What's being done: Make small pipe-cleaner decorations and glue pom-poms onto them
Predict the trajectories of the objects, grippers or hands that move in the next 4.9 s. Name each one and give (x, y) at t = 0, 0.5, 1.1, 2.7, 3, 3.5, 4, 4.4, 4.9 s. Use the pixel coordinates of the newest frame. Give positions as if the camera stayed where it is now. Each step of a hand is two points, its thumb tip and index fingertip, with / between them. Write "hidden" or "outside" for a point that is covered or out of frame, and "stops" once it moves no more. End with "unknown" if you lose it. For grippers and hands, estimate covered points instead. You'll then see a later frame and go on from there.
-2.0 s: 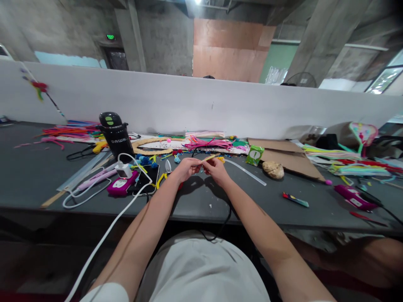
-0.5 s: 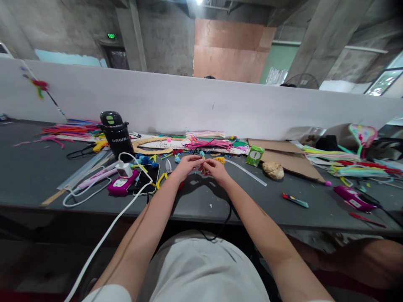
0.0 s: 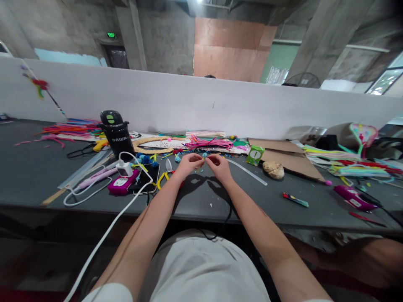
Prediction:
right hand: (207, 159)/(207, 160) (208, 158)/(207, 161) (209, 157)/(208, 161) (214, 171)/(223, 172) (216, 163)/(217, 164) (214, 164)/(215, 168) (214, 164)/(217, 168) stops

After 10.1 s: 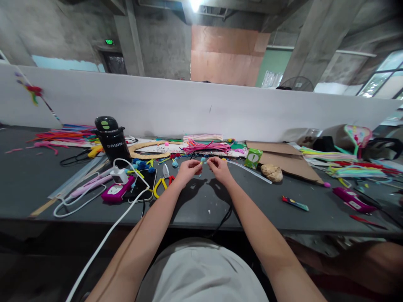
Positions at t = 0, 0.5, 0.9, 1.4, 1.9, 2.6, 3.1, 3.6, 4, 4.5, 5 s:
right hand: (207, 162)/(208, 163) (208, 162)/(208, 163) (208, 161)/(209, 163) (208, 163)/(208, 164) (207, 162)/(206, 163) (209, 162)/(207, 163) (199, 178)/(199, 177) (200, 170)/(200, 170) (202, 169)/(201, 169) stops

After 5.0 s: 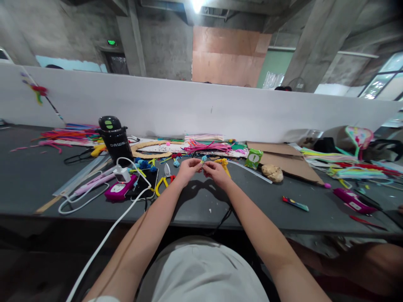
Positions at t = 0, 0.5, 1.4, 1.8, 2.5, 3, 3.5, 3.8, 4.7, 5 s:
yellow hot glue gun: (224, 164) (224, 164) (222, 156) (218, 158) (218, 158) (217, 158) (218, 158) (218, 158) (223, 163) (223, 163)
left hand: (205, 164)/(202, 163) (200, 159)/(198, 159) stops
right hand: (203, 167)/(203, 169) (214, 179)/(223, 183) (215, 162)/(217, 166) (213, 166)/(213, 167) (214, 167)/(214, 169) (215, 167)/(216, 170) (215, 167)/(216, 169) (215, 166)/(217, 169) (219, 169)/(222, 167) (221, 170)/(231, 173)

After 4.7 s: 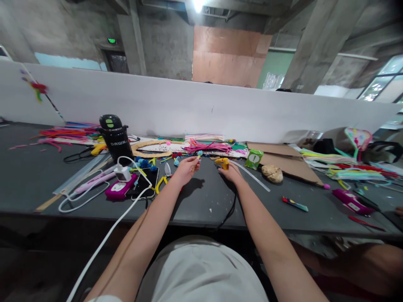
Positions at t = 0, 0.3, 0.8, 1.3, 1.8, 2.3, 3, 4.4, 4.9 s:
small light-blue and yellow pipe-cleaner decoration: (200, 154) (199, 154) (202, 156) (206, 160) stops
left hand: (200, 159)/(199, 158) (201, 159)/(198, 158) (204, 161)/(201, 160) (207, 164)/(205, 164) stops
right hand: (219, 169)/(222, 167) (221, 170)/(231, 173) (212, 169)/(210, 170) (207, 166)/(207, 168) (207, 166)/(207, 169) (210, 163)/(211, 165) stops

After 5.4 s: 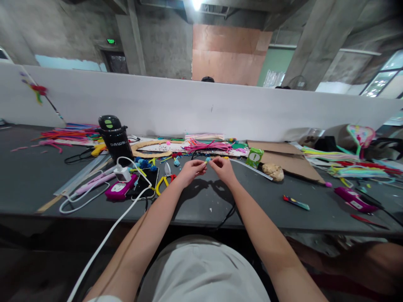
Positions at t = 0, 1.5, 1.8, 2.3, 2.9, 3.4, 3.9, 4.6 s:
small light-blue and yellow pipe-cleaner decoration: (208, 160) (208, 161) (207, 159) (207, 159) (206, 159) (208, 160) (208, 160) (176, 146)
left hand: (207, 164)/(206, 165) (208, 166)/(207, 166) (208, 164)/(205, 164) (207, 164)/(204, 163) (207, 164)/(204, 162) (208, 166)/(205, 164) (208, 166)/(205, 164) (179, 148)/(179, 151)
right hand: (209, 162)/(211, 165) (209, 163)/(212, 167) (214, 162)/(214, 164) (209, 163)/(209, 166) (210, 161)/(210, 164) (210, 161)/(209, 164) (210, 161)/(209, 165) (202, 173)/(200, 171)

